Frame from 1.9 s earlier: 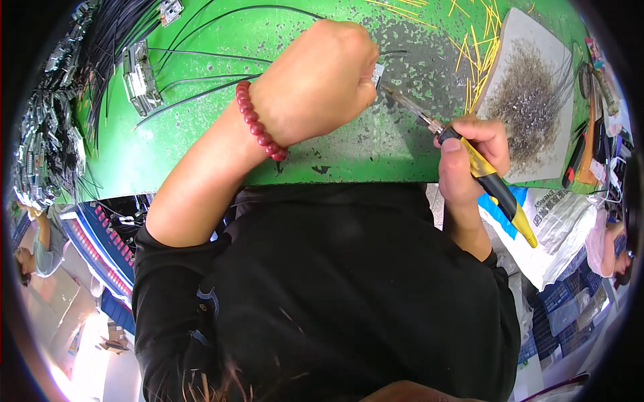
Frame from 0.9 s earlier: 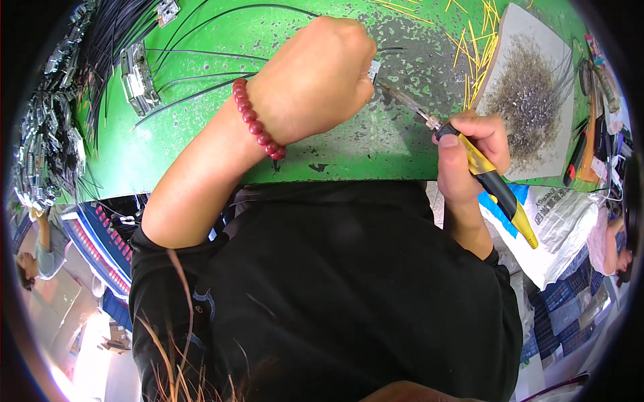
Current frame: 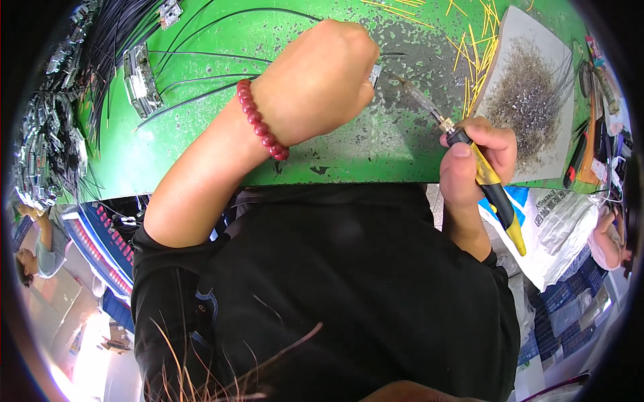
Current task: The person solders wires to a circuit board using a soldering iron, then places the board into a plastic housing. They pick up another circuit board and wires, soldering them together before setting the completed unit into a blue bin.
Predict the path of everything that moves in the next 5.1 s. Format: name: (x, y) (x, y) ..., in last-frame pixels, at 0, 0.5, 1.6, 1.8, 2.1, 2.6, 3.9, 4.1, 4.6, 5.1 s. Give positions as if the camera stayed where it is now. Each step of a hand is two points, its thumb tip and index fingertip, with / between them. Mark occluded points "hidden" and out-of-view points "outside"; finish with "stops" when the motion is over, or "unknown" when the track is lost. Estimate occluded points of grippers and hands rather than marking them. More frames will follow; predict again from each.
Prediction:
yellow and black soldering iron: (477, 164) (486, 122) (465, 120) (460, 121) (487, 145) (476, 166) (469, 162) stops
small square circuit board with wires: (374, 74) (383, 72) (353, 85) (354, 90) (371, 84) (367, 83) (366, 85) (366, 86) (363, 91) (364, 92)
left hand: (356, 75)/(344, 74) (359, 85)/(359, 72) (372, 81)/(371, 78) (373, 85)/(371, 83) (356, 82)/(356, 82) (350, 76)/(347, 78) unknown
right hand: (450, 148)/(473, 131) (435, 75)/(456, 46) (416, 80)/(437, 50) (414, 80)/(432, 53) (454, 106)/(459, 68) (448, 143)/(458, 126) (433, 144)/(454, 132) (433, 144)/(453, 132) (426, 141)/(447, 128) (436, 145)/(459, 132)

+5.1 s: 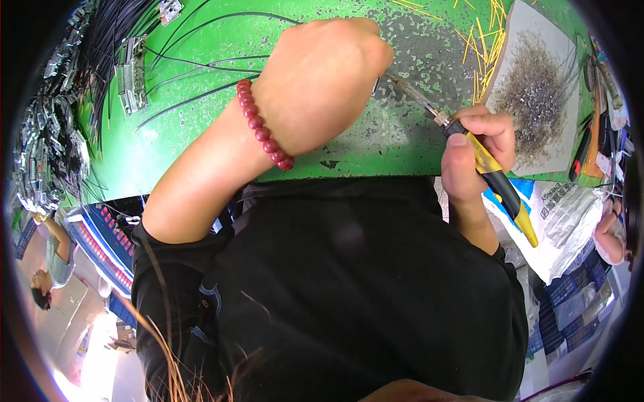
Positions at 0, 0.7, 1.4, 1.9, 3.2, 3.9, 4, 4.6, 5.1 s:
yellow and black soldering iron: (479, 156) (477, 159) (466, 166) (475, 170) (491, 154) (445, 75) (439, 74) (462, 108) (475, 114)
small square circuit board with wires: (376, 84) (372, 79) (377, 76) (377, 77) (390, 88) stops
left hand: (364, 66)/(357, 66) (332, 96)/(365, 83) (345, 111)/(373, 89) (347, 113)/(370, 91) outside (341, 75)/(346, 65) (346, 74)/(353, 64) (370, 84)/(368, 73) (372, 89)/(364, 84)
right hand: (447, 139)/(470, 125) (445, 140)/(467, 128) (428, 148)/(451, 133) (441, 153)/(468, 138) (459, 138)/(478, 116) (393, 40)/(397, 9) (385, 33)/outside (402, 81)/(417, 52) (415, 82)/(443, 53)

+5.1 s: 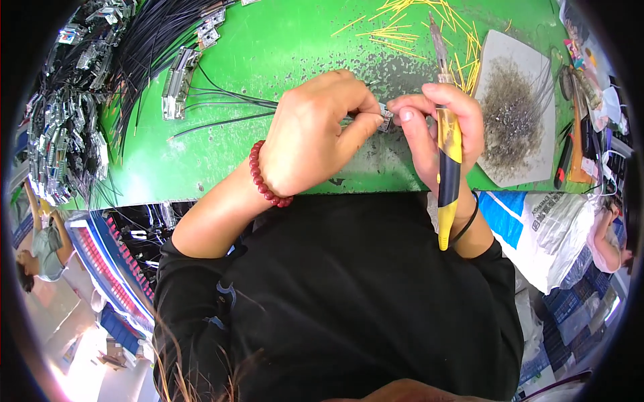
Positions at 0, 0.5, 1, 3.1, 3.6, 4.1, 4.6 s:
yellow and black soldering iron: (449, 131) (407, 128) (474, 145) (464, 174) stops
left hand: (371, 118)/(365, 113) (368, 122)/(366, 117) (374, 117)/(376, 113) (377, 113)/(376, 113) (379, 114)/(379, 108) stops
right hand: (403, 110)/(422, 87) (389, 123)/(376, 108) (440, 122)/(448, 88) (437, 160)/(449, 149) (439, 161)/(453, 150) (437, 159)/(449, 148) (441, 162)/(458, 146)

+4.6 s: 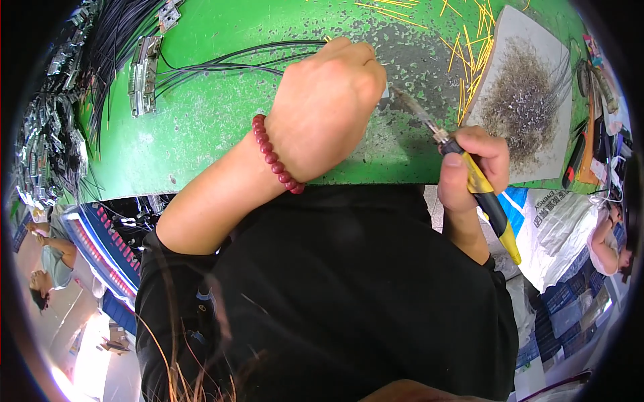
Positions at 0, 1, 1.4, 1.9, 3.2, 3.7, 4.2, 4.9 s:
yellow and black soldering iron: (471, 171) (442, 114) (448, 120) (449, 121) (482, 175) (469, 167) (474, 172) (470, 165)
left hand: (366, 93)/(365, 85) (371, 91)/(362, 84) (371, 88)/(362, 82) (369, 89)/(362, 84) (362, 85)/(358, 87) (360, 86)/(356, 88) (365, 87)/(357, 88) (362, 80)/(350, 79)
right hand: (441, 154)/(462, 136) (401, 88)/(404, 54) (404, 87)/(421, 58) (406, 88)/(420, 58) (457, 153)/(463, 131) (430, 147)/(448, 134) (441, 153)/(462, 140) (437, 147)/(455, 133)

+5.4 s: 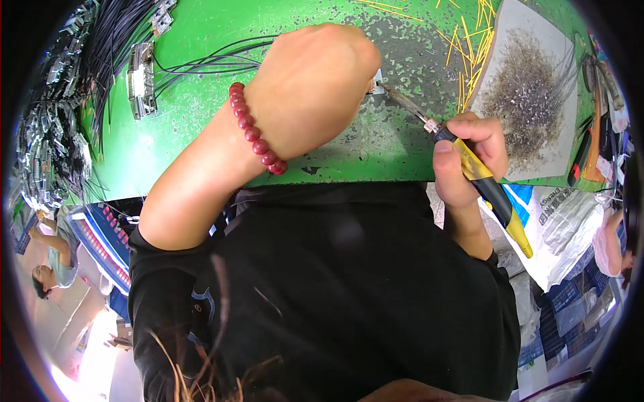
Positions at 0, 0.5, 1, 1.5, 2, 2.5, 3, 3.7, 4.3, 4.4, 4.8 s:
yellow and black soldering iron: (469, 162) (466, 160) (471, 156) (474, 163) (567, 185) (565, 189) (479, 165) (463, 170) (482, 171) (493, 170) (505, 141)
right hand: (433, 144)/(453, 129) (430, 141)/(448, 128) (435, 141)/(465, 117) (437, 134)/(455, 119) (565, 146)/(566, 151) (555, 146)/(559, 151) (446, 138)/(468, 131) (424, 142)/(450, 133) (447, 146)/(474, 137) (459, 145)/(486, 136) (470, 115)/(495, 103)

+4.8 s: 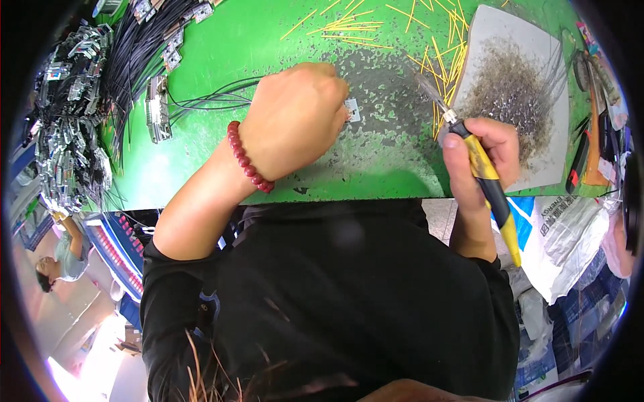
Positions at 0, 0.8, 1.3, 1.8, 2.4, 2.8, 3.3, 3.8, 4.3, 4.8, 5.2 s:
yellow and black soldering iron: (477, 161) (478, 168) (478, 168) (593, 142) (458, 95) (437, 71) (379, 5) (426, 137) (434, 135) (423, 133) (431, 144)
black plastic housing: hidden hidden hidden (405, 18) (365, 126) (347, 128) (285, 24) (276, 52) stops
left hand: (339, 109)/(325, 108) outside unknown
right hand: (441, 139)/(466, 125) (455, 132)/(455, 104) (458, 135)/(455, 113) (548, 75)/(591, 66) (418, 70)/(417, 36) (394, 58)/(382, 28) outside (375, 113)/(395, 83) (382, 113)/(403, 84) (382, 112)/(398, 79) (383, 120)/(400, 92)

